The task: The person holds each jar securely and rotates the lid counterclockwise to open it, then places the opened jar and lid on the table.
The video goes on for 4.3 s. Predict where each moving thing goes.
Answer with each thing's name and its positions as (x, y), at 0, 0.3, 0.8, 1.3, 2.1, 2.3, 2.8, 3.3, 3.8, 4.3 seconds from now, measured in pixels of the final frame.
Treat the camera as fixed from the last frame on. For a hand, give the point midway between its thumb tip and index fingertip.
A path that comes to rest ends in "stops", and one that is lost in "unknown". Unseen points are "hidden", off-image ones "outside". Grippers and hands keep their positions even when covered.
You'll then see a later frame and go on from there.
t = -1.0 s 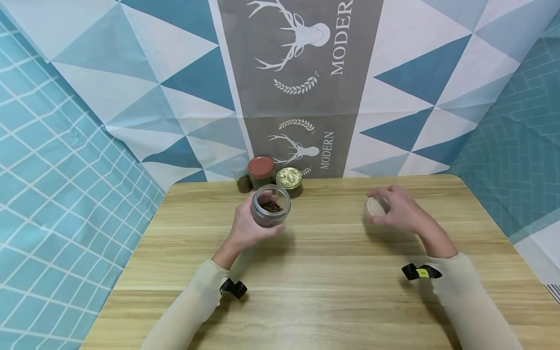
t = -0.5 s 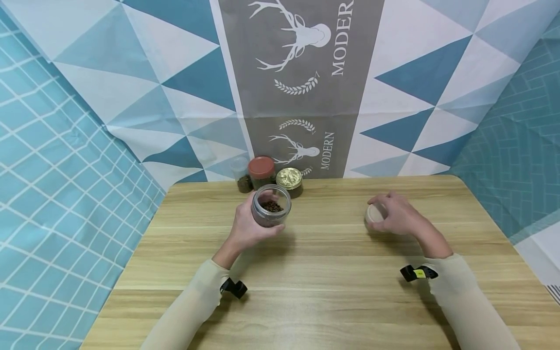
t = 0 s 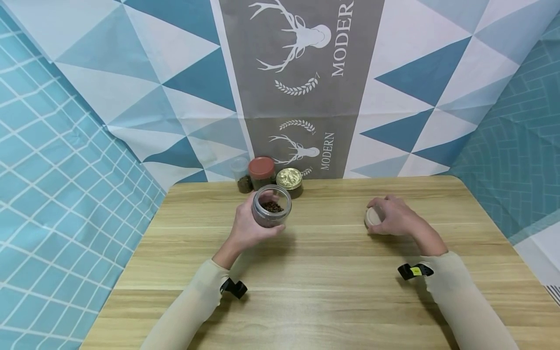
clear jar with dark contents: (271, 207) (271, 207) (272, 207) (272, 207) (272, 208) (273, 209) (274, 210) (278, 210) (284, 210) (291, 213)
left hand: (274, 211) (274, 211) (274, 212) (274, 212) (275, 213) (275, 213) (276, 214) (281, 214) (286, 214) (293, 217)
right hand: (365, 221) (366, 222) (367, 226) (365, 227) (365, 222) (367, 219) (360, 198) (347, 184) (324, 195) (303, 204)

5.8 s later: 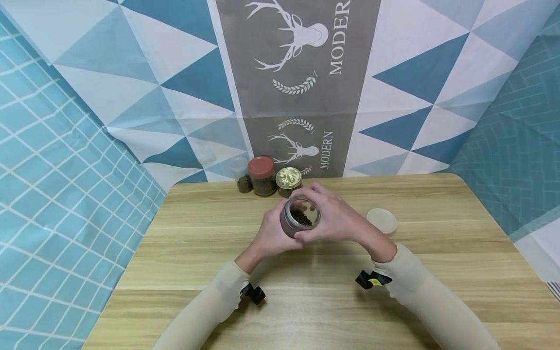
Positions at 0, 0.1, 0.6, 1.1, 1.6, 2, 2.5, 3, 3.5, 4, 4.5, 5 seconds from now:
clear jar with dark contents: (299, 217) (299, 217) (298, 217) (298, 214) (303, 211) (310, 205) (320, 199) (334, 192) (347, 187) (361, 184) (372, 182) (375, 183)
left hand: (297, 222) (297, 222) (296, 222) (295, 217) (295, 215) (286, 211) (280, 208) (271, 206) (265, 206) (256, 206) (251, 205) unknown
right hand: (288, 218) (287, 218) (288, 218) (289, 213) (295, 207) (304, 201) (315, 194) (327, 186) (341, 180) (355, 177) (367, 173) (370, 174)

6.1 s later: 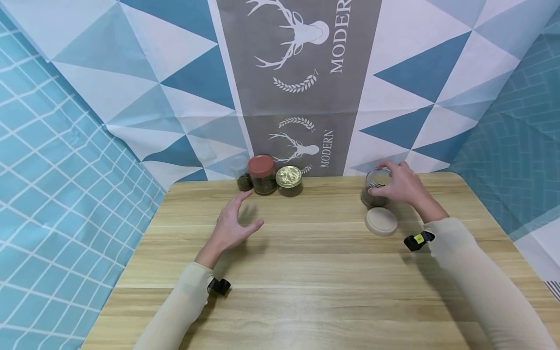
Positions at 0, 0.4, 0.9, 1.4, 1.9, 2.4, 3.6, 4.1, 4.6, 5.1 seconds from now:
right hand: (371, 179) (371, 178) (370, 177) (368, 167) (361, 162) (336, 161) (277, 164) (276, 168) (273, 176) (273, 180)

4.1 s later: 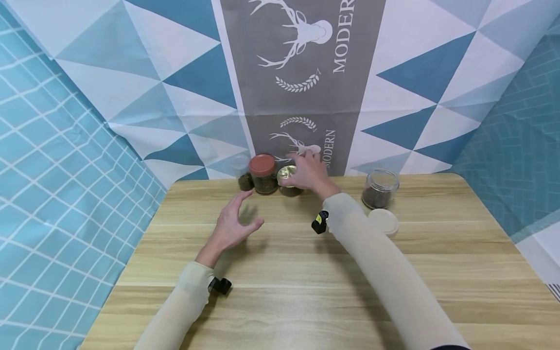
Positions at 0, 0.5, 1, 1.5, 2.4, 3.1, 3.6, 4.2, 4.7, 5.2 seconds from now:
right hand: (277, 168) (275, 176) (274, 179) (276, 180) (278, 185) (279, 189) (279, 184) (274, 173) (277, 173) (279, 177)

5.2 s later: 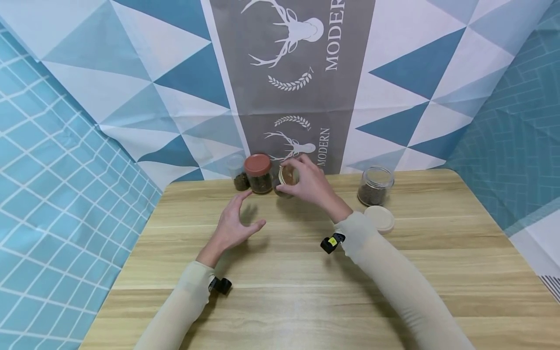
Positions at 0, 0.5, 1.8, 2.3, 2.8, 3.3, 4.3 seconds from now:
small jar with gold lid: (285, 181) (283, 188) (276, 203) (276, 208) stops
gold metal lid: (289, 174) (290, 181) (285, 197) (281, 201) (279, 203) stops
left hand: (251, 206) (254, 205) (273, 206) (276, 208) (275, 208) (275, 211) (272, 207)
right hand: (274, 176) (273, 182) (268, 198) (264, 202) (261, 205) (261, 207) (276, 190)

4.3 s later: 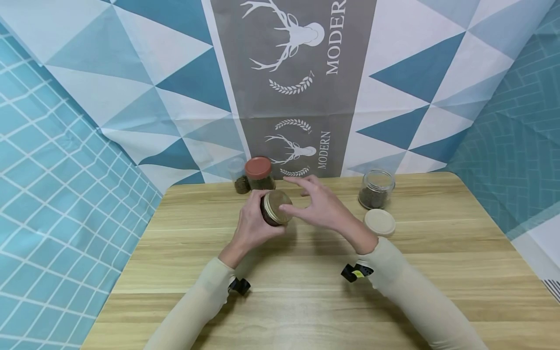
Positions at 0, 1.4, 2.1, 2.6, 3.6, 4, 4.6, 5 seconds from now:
small jar with gold lid: (274, 210) (284, 213) (287, 221) (286, 226) (284, 213) (288, 215) (289, 217) (291, 222)
gold metal lid: (278, 207) (289, 209) (293, 218) (292, 224) (287, 210) (293, 211) (295, 213) (296, 219)
left hand: (272, 210) (282, 212) (286, 223) (286, 228) (283, 213) (287, 215) (289, 218) (290, 225)
right hand: (277, 193) (275, 208) (278, 222) (279, 229) (283, 195) (278, 208) (279, 214) (281, 222)

